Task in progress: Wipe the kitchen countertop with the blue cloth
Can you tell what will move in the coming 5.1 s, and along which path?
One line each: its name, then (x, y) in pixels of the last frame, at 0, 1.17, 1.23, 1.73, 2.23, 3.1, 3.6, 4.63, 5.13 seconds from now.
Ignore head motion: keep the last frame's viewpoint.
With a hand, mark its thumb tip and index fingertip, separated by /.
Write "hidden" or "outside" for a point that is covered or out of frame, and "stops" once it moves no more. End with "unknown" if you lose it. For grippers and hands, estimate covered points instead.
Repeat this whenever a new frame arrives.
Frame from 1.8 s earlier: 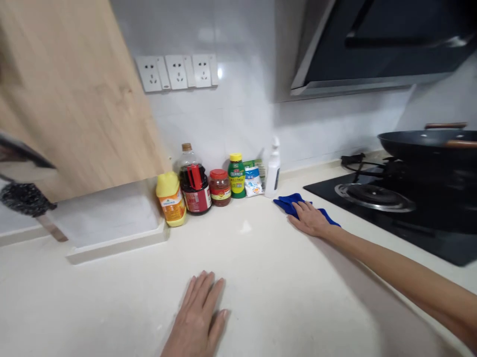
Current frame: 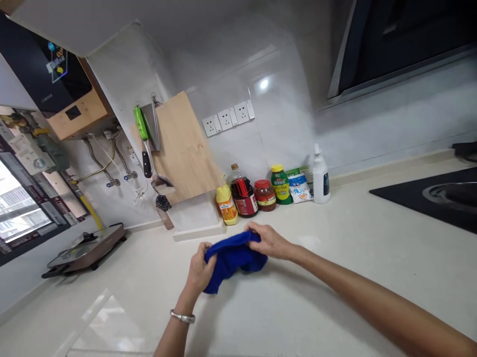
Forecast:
blue cloth: (234, 257) (198, 271) (191, 271) (159, 262) (168, 242) (168, 282) (221, 332) (92, 322) (125, 283)
left hand: (214, 254)/(214, 251) (199, 283)/(199, 267) (191, 280)/(192, 267) (165, 270)/(162, 261) (167, 272)/(162, 263) (178, 298)/(172, 284) (237, 346)/(229, 309) (113, 302)/(103, 302) (144, 265)/(134, 268)
right hand: (249, 247)/(245, 240) (202, 283)/(199, 264) (194, 281)/(192, 263) (164, 266)/(163, 255) (165, 246)/(173, 236) (175, 303)/(171, 283) (245, 325)/(231, 313) unknown

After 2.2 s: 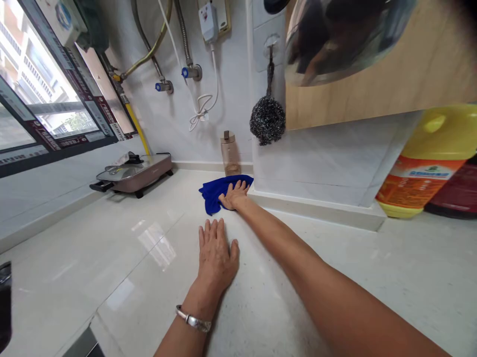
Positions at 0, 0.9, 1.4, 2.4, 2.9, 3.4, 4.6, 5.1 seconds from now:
blue cloth: (224, 190) (248, 279) hidden (124, 269) (167, 226) (226, 257) hidden hidden
left hand: (231, 241)/(221, 222) (278, 331)/(256, 285) unknown
right hand: (221, 195)/(231, 184) (267, 335)/(248, 276) unknown

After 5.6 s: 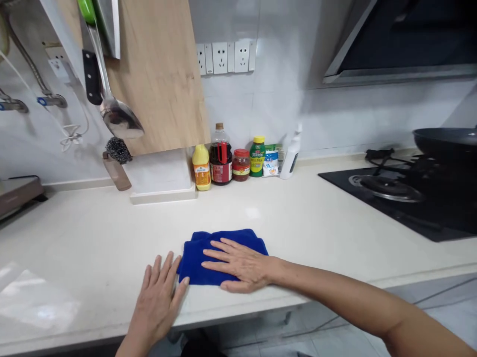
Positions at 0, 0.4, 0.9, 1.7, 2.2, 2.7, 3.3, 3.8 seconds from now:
blue cloth: (222, 257) (325, 253) (293, 255) (141, 259) (199, 265) (187, 247) (129, 219) (124, 216)
right hand: (224, 290)/(202, 265) (333, 280)/(307, 255) (300, 290)/(275, 259) (142, 292)/(120, 276) (197, 300)/(174, 284) (181, 271)/(165, 257) (107, 235)/(109, 223) (99, 233)/(106, 219)

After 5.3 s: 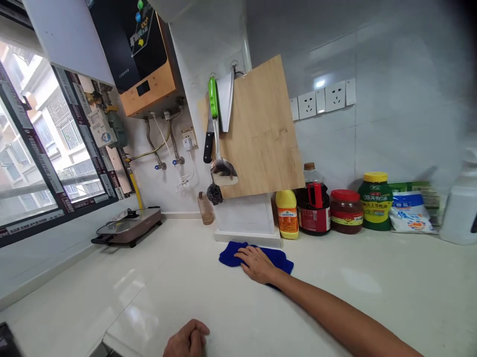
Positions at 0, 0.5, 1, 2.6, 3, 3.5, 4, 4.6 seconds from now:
blue cloth: (256, 258) (258, 242) (257, 227) (241, 213) (238, 221) (252, 229) (258, 209) (235, 224)
right hand: (242, 266)/(235, 257) (260, 229)/(252, 226) (253, 235)/(242, 224) (232, 223)/(224, 208) (228, 235)/(219, 220) (247, 239)/(233, 231) (261, 218)/(247, 209) (225, 234)/(216, 222)

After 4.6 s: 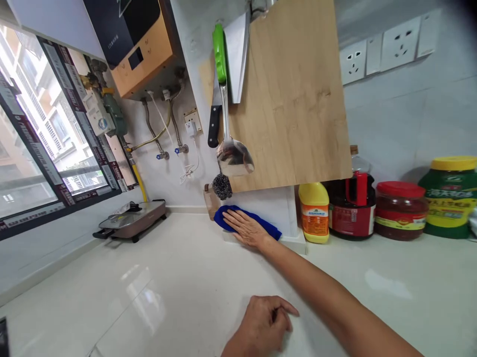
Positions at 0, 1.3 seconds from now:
blue cloth: (246, 223) (275, 206)
left hand: (281, 319)/(299, 320) (285, 303)/(293, 310)
right hand: (234, 234)/(222, 220) (285, 220)/(266, 205)

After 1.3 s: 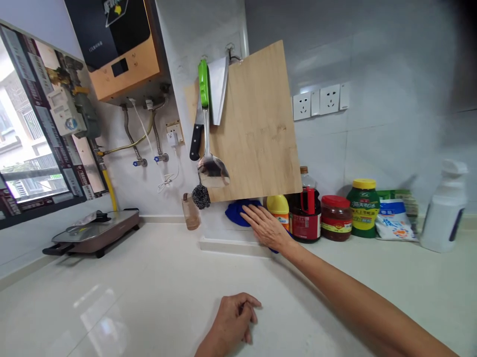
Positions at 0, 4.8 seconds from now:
blue cloth: (248, 215) (269, 241)
right hand: (256, 228)/(241, 214) (268, 229)/(263, 231)

